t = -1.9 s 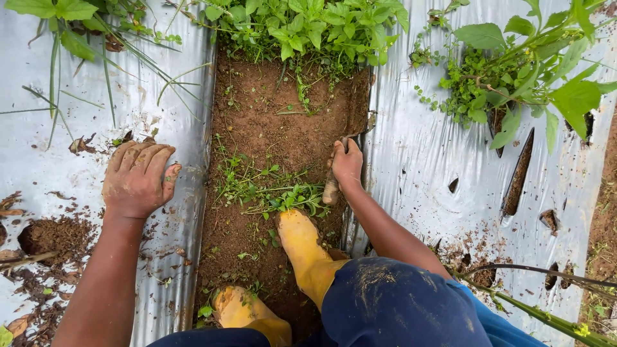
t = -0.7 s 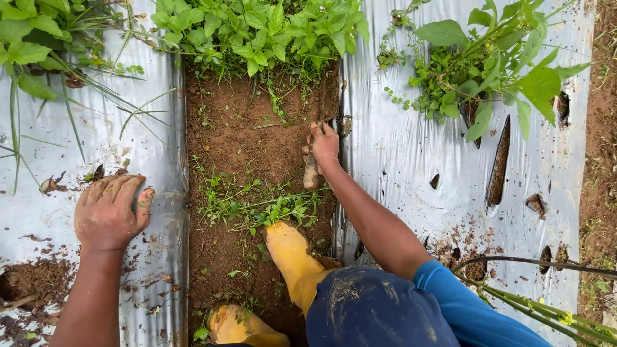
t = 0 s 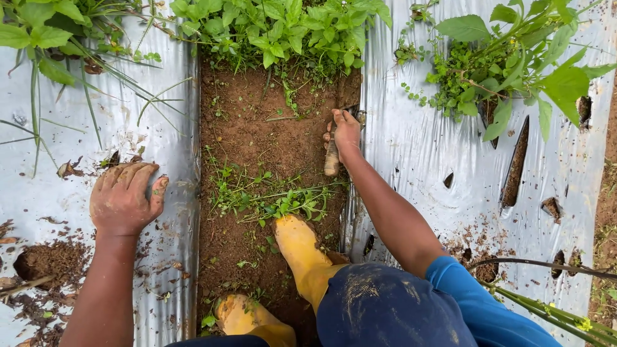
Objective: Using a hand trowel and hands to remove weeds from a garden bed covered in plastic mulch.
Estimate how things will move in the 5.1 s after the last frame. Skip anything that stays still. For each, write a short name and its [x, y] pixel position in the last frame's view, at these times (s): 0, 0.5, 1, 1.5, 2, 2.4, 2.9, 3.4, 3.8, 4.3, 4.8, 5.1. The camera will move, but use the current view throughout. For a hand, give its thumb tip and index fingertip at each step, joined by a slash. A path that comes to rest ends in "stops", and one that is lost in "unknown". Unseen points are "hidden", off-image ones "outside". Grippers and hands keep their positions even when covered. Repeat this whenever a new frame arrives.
wooden-handled flat-bladed trowel: [341, 109] [336, 104] [333, 104] [330, 98] [326, 98] [327, 94] [326, 99] [330, 104] [328, 101] [333, 106] [333, 102] [331, 90]
right hand: [336, 112]/[337, 109] [334, 105]/[322, 106] [336, 107]/[324, 109] [332, 96]/[318, 102] [328, 99]/[313, 105] [327, 97]/[313, 101] [329, 99]/[315, 108] [333, 107]/[319, 117] [331, 104]/[317, 115] [339, 113]/[325, 121] [337, 106]/[325, 118] [334, 87]/[322, 100]

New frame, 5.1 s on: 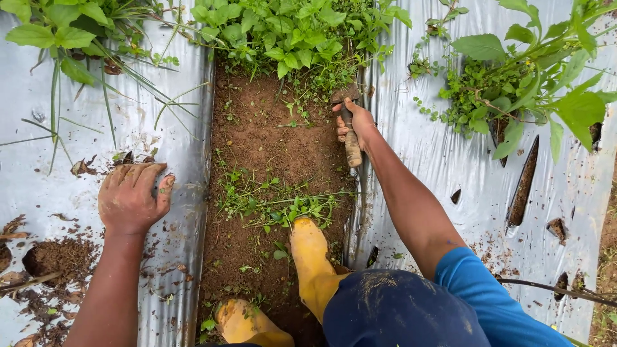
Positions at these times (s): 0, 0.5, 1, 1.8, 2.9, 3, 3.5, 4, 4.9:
wooden-handled flat-bladed trowel: [344, 101] [342, 111] [349, 109] [338, 117] [380, 96] [361, 91] [351, 82] [348, 88] [354, 109]
leafy green weed sprig: hidden hidden hidden outside outside outside outside outside [356, 64]
left hand: [165, 174]/[161, 164] [165, 172]/[163, 163] [201, 137]/[194, 131] [196, 101]/[191, 90] [204, 74]/[202, 65] [206, 76]/[203, 69] [207, 86]/[202, 76] [208, 90]/[203, 78] [209, 92]/[205, 80]
right hand: [347, 99]/[334, 111] [347, 111]/[337, 126] [351, 112]/[337, 121] [338, 116]/[331, 126] [381, 110]/[374, 124] [370, 99]/[359, 116] [360, 86]/[346, 100] [356, 95]/[339, 108] [351, 114]/[343, 120]

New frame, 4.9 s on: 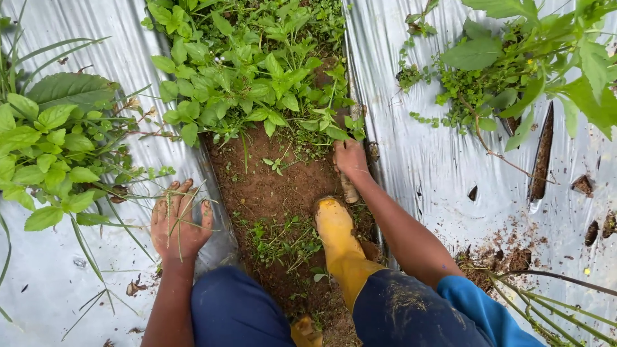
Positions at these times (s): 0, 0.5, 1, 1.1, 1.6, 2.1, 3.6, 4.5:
wooden-handled flat-bladed trowel: [341, 133] [362, 172] [346, 94] [343, 96] [339, 114] [341, 112] [333, 133] [335, 129]
leafy green weed sprig: [330, 112] [318, 114] [318, 114] [318, 114] [318, 114] [318, 114] [323, 138] [353, 117]
right hand: [339, 141]/[333, 146] [366, 205]/[376, 194] [329, 113]/[334, 113] [329, 114]/[333, 116] [324, 131]/[325, 133] [332, 126]/[331, 130] [338, 138]/[328, 162] [332, 132]/[328, 147]

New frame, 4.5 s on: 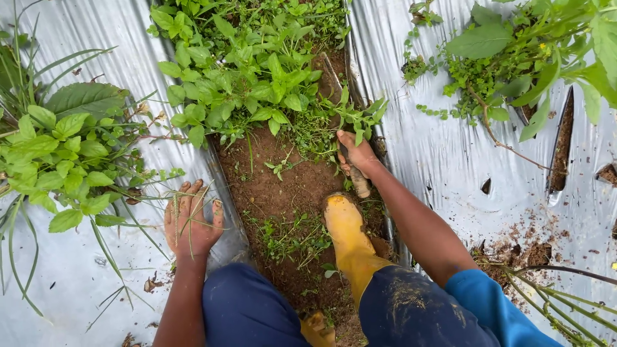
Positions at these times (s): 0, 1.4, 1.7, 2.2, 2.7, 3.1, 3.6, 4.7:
wooden-handled flat-bladed trowel: [341, 127] [328, 120] [344, 129] [350, 172] [352, 153] [357, 122] [334, 122] [332, 107]
leafy green weed sprig: [359, 115] [361, 116] [361, 116] [306, 169] [332, 156] [326, 169] stops
right hand: [338, 130]/[335, 146] [330, 119]/[329, 137] [343, 132]/[339, 151] [357, 198]/[364, 184] [345, 166]/[346, 171] [354, 135]/[353, 150] [333, 131]/[339, 147] [330, 114]/[332, 129]

